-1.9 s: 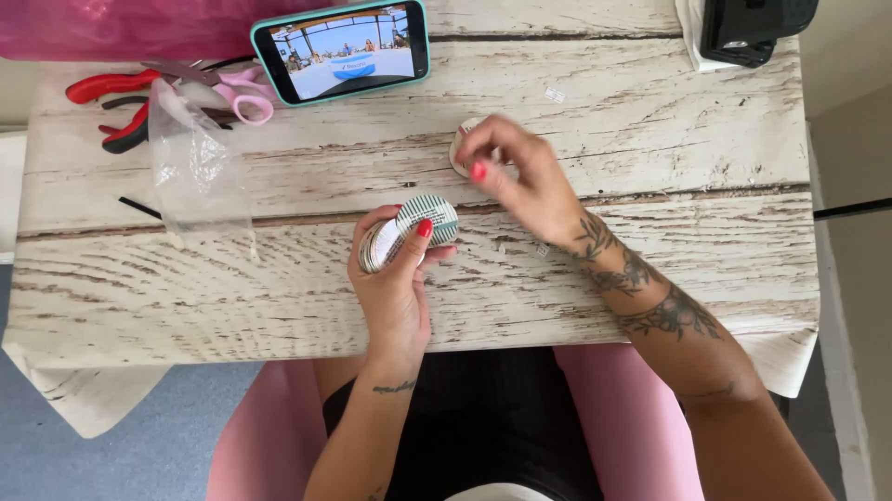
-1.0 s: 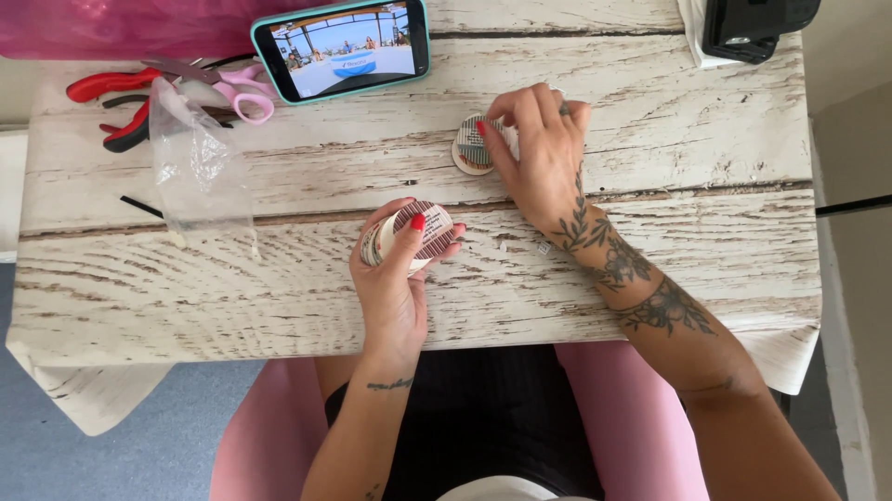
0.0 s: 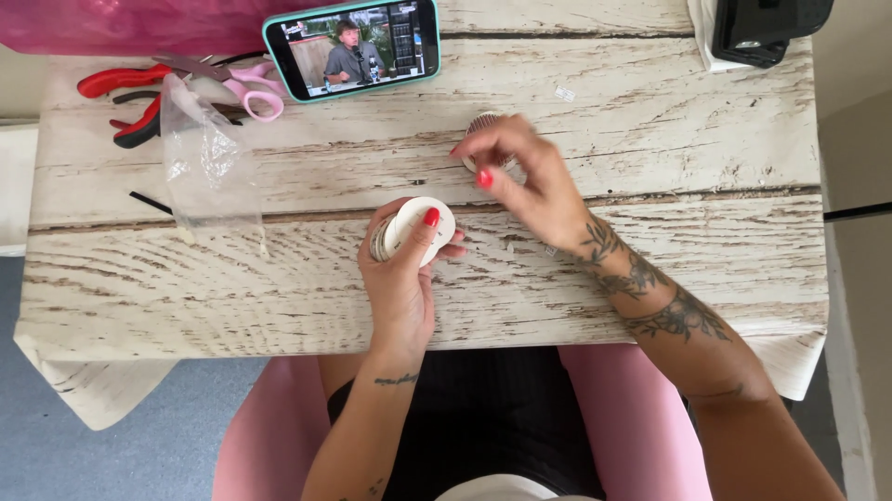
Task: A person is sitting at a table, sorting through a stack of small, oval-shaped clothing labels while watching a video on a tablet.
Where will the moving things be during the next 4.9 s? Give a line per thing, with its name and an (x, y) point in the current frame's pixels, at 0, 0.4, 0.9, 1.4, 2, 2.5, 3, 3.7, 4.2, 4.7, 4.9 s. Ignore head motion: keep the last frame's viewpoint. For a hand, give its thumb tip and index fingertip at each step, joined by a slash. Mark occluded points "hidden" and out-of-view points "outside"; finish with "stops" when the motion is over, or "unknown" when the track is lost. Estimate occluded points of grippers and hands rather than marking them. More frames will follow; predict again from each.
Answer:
stack of round paper labels: (404, 234) (407, 233) (422, 238) (412, 232) (416, 239) (408, 237) (409, 243) (404, 236) (419, 240) (410, 239) (409, 234)
white round label: (425, 225) (457, 167) (497, 138) (494, 135) hidden hidden hidden hidden hidden hidden hidden
white round label: hidden (411, 231) (436, 228) (463, 196) (499, 131) (499, 128) hidden hidden hidden hidden hidden
orange and pink round label: hidden hidden hidden (425, 232) (446, 232) (455, 199) (497, 133) hidden hidden hidden hidden
white round label: hidden hidden hidden hidden hidden (419, 238) (426, 239) (481, 128) (500, 132) (500, 129) hidden
green round label: hidden hidden hidden hidden hidden hidden hidden (410, 235) (437, 232) (443, 201) (498, 124)
left hand: (433, 217)/(416, 201) (410, 206)/(421, 196) (427, 227)/(431, 196) (431, 213)/(420, 193) (439, 222)/(429, 209) (437, 214)/(412, 203) (420, 225)/(414, 201) (412, 226)/(401, 197) (432, 228)/(424, 190) (417, 221)/(406, 194) (420, 221)/(409, 197)
right hand: (469, 168)/(457, 156) (466, 161)/(471, 151) (503, 130)/(509, 90) (465, 197)/(455, 168) (507, 123)/(512, 91) (458, 196)/(454, 186) (507, 128)/(506, 91) (495, 131)/(499, 126) (509, 126)/(508, 85) (437, 202)/(430, 181) (500, 121)/(512, 83)

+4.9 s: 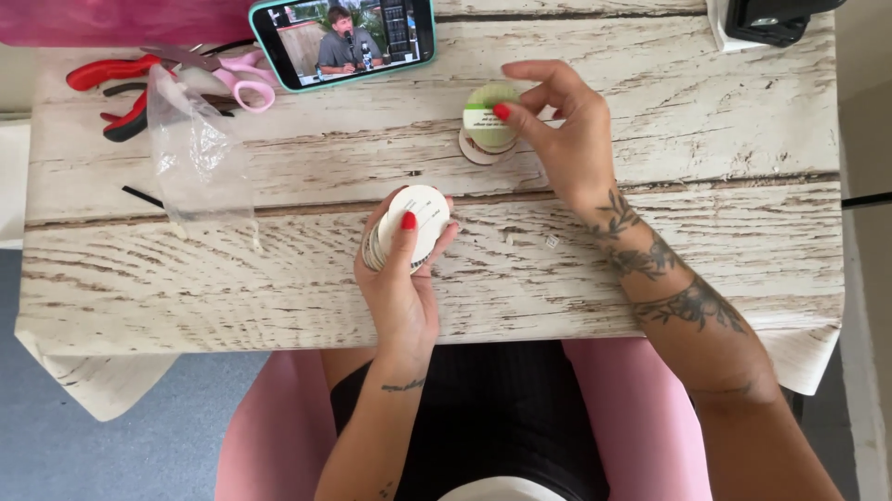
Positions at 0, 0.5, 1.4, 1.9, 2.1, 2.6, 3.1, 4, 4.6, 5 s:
stack of round paper labels: (401, 230) (399, 242) (403, 240) (408, 234) (398, 223) (427, 128) (424, 140) (433, 157) stops
white round label: (417, 217) (436, 219) (495, 122) hidden hidden hidden hidden hidden hidden hidden
white round label: hidden hidden (416, 230) (469, 146) (500, 111) (496, 115) hidden hidden hidden hidden
white round label: hidden hidden hidden hidden (404, 220) (454, 126) (511, 98) (498, 106) hidden hidden
black patterned round label: hidden hidden hidden hidden hidden hidden (429, 145) (481, 149) (499, 105) hidden
white round label: hidden hidden hidden hidden hidden hidden hidden (445, 160) (478, 155) (513, 105)
left hand: (412, 216)/(402, 192) (425, 218)/(405, 204) (426, 223)/(413, 199) (434, 220)/(403, 189) (405, 214)/(398, 182) (455, 119)/(459, 92) (436, 121)/(448, 99) (463, 142)/(467, 124) (466, 155)/(463, 125) (440, 145)/(457, 125)
right hand: (495, 111)/(507, 71) (465, 164)/(450, 149) (490, 115)/(484, 108) (478, 135)/(487, 133) (510, 91)/(517, 76) (522, 75)/(521, 64) (517, 86)/(508, 71) (481, 159)/(479, 116) (483, 149)/(486, 99) (524, 101)/(529, 71)

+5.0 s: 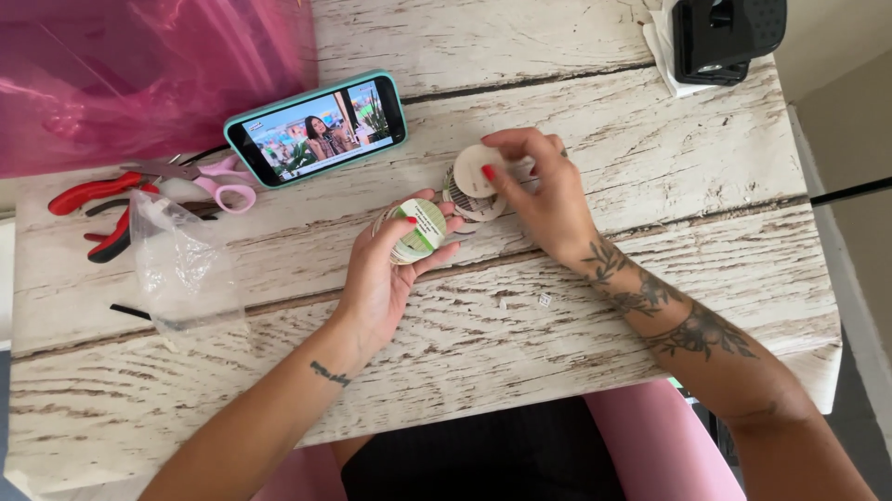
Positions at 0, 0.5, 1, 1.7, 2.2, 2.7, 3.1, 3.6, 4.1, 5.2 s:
white round label: (479, 171) (452, 133) stops
green round label: (418, 228) (457, 214) (462, 181) (462, 181) hidden hidden hidden hidden hidden hidden
mint round label: hidden hidden (426, 225) (484, 169) (461, 176) hidden hidden hidden hidden hidden
white round label: hidden hidden hidden (437, 220) (449, 219) (473, 182) hidden hidden hidden hidden
white round label: hidden hidden hidden hidden hidden (447, 227) (463, 201) (470, 174) (470, 174) hidden
grey and teal round label: hidden hidden hidden hidden hidden hidden (408, 237) (430, 232) (447, 242) (464, 178)
left hand: (414, 220)/(429, 195) (428, 218)/(428, 199) (417, 218)/(424, 188) (426, 216)/(421, 194) (438, 221)/(425, 196) (427, 224)/(429, 193) (436, 223)/(429, 200) (428, 230)/(448, 201) (453, 237)/(449, 222) (439, 225)/(448, 223)
right hand: (489, 166)/(490, 139) (457, 214)/(453, 187) (472, 172)/(464, 155) (480, 165)/(475, 129) (446, 218)/(445, 174) (472, 176)/(472, 145) (462, 195)/(460, 161) (490, 152)/(489, 128) (447, 252)/(438, 212) (484, 183)/(457, 161)

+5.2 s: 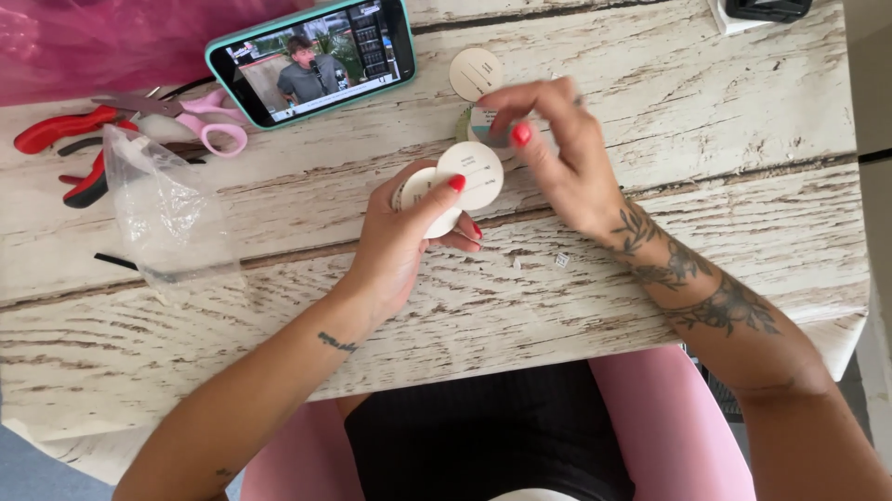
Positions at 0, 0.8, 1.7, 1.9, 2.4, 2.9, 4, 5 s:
stack of round paper labels: (429, 200) (428, 192) (410, 196) (412, 188) (414, 189) (409, 193) (398, 191) (429, 198)
white round label: (470, 175) (481, 95) hidden hidden hidden hidden hidden hidden
white round label: hidden (465, 189) (467, 192) (497, 136) hidden hidden hidden hidden
yellow round label: hidden hidden (415, 196) (417, 188) (458, 179) (489, 149) hidden hidden
orange striped round label: hidden hidden hidden hidden hidden (453, 173) (499, 128) (481, 158)
white round label: hidden hidden hidden hidden hidden hidden (449, 168) (495, 128)
left hand: (462, 181)/(470, 179) (459, 181)/(461, 160) (455, 176)/(446, 166) (422, 169)/(424, 141) (457, 187)/(446, 145) (447, 176)/(442, 153) (430, 161)/(431, 156) (440, 186)/(454, 156)
right hand: (520, 133)/(484, 106) (506, 145)/(482, 131) (469, 185)/(468, 135) (502, 118)/(512, 85) (488, 166)/(472, 135) (492, 147)/(487, 107) (516, 105)/(524, 76) (503, 121)/(508, 92)

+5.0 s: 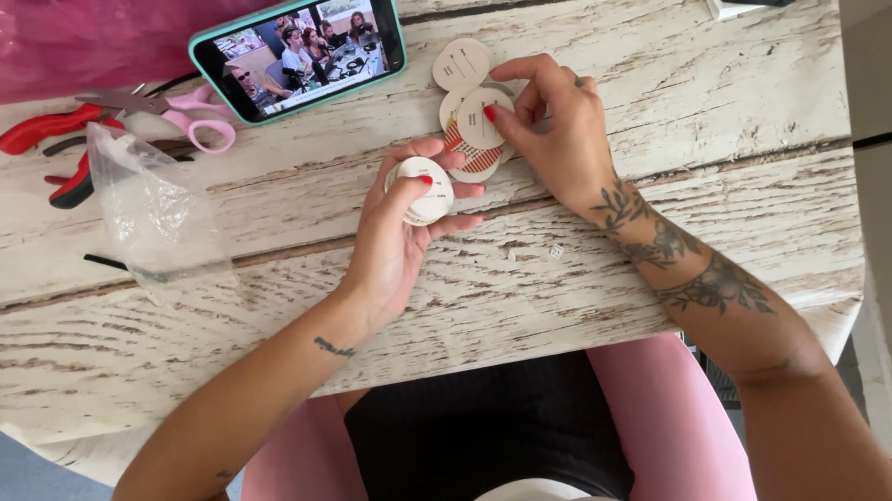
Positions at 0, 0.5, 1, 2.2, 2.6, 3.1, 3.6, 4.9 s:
stack of round paper labels: (420, 191) (416, 190) (423, 187) (390, 183) (395, 177) (414, 192) (413, 188) (440, 198)
white round label: (424, 188) (441, 189) (458, 169) (443, 138) stops
white round label: hidden hidden hidden (456, 180) (483, 128) hidden hidden hidden
brown striped round label: hidden hidden hidden (393, 183) (399, 173) (463, 174) (474, 151) hidden
lavender round label: hidden hidden hidden hidden hidden hidden (420, 188) (465, 196)
left hand: (430, 178)/(443, 148) (451, 175)/(450, 157) (433, 164)/(449, 138) (445, 171)/(433, 165) (407, 167)/(407, 129) (457, 180)/(450, 160) (444, 176)/(440, 155) (463, 193)/(485, 162)
right hand: (493, 112)/(497, 81) (455, 195)/(450, 142) (471, 161)/(470, 140) (457, 181)/(458, 142) (500, 104)/(501, 73) (467, 164)/(465, 146) (481, 136)/(473, 106) (489, 128)/(479, 90)

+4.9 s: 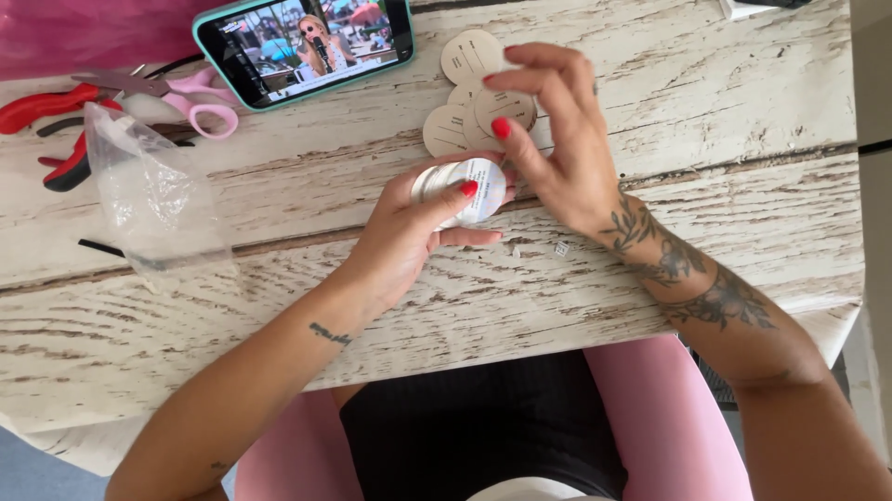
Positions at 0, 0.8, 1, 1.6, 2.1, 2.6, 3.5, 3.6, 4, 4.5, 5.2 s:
stack of round paper labels: (449, 192) (430, 179) (431, 174) (425, 171) (410, 179) (441, 178) (410, 184) (410, 187) (415, 180) (425, 190) (430, 191)
lavender round label: (474, 191) (491, 146) (505, 97) hidden hidden hidden hidden hidden hidden hidden hidden
white round label: hidden hidden (465, 167) (502, 112) hidden hidden hidden hidden hidden hidden hidden
white round label: hidden hidden hidden (437, 167) (468, 175) (493, 117) hidden hidden hidden hidden hidden
white round label: hidden hidden hidden hidden hidden (455, 170) (495, 124) (495, 124) hidden hidden hidden
white round label: hidden hidden hidden hidden hidden hidden (458, 176) (461, 180) (505, 110) hidden hidden
dark striped round label: hidden hidden hidden hidden hidden hidden (406, 183) (410, 185) (417, 180) (465, 190) (504, 108)
yellow round label: hidden hidden hidden hidden hidden hidden hidden hidden hidden (423, 188) (463, 190)
left hand: (473, 187)/(495, 157) (455, 166)/(455, 152) (456, 168)/(453, 152) (428, 159)/(438, 131) (459, 165)/(452, 149) (450, 162)/(475, 129) (458, 169)/(443, 162) (460, 175)/(447, 161) (431, 168)/(442, 124) (479, 198)/(470, 174) (475, 180)/(481, 168)
right hand: (503, 122)/(493, 82) (500, 117)/(506, 58) (526, 62)/(535, 18) (522, 75)/(527, 58) (468, 164)/(467, 114) (488, 112)/(493, 75) (506, 92)/(515, 57) (506, 137)/(485, 118) (510, 92)/(524, 97) (468, 174)/(478, 163) (543, 104)/(494, 99)

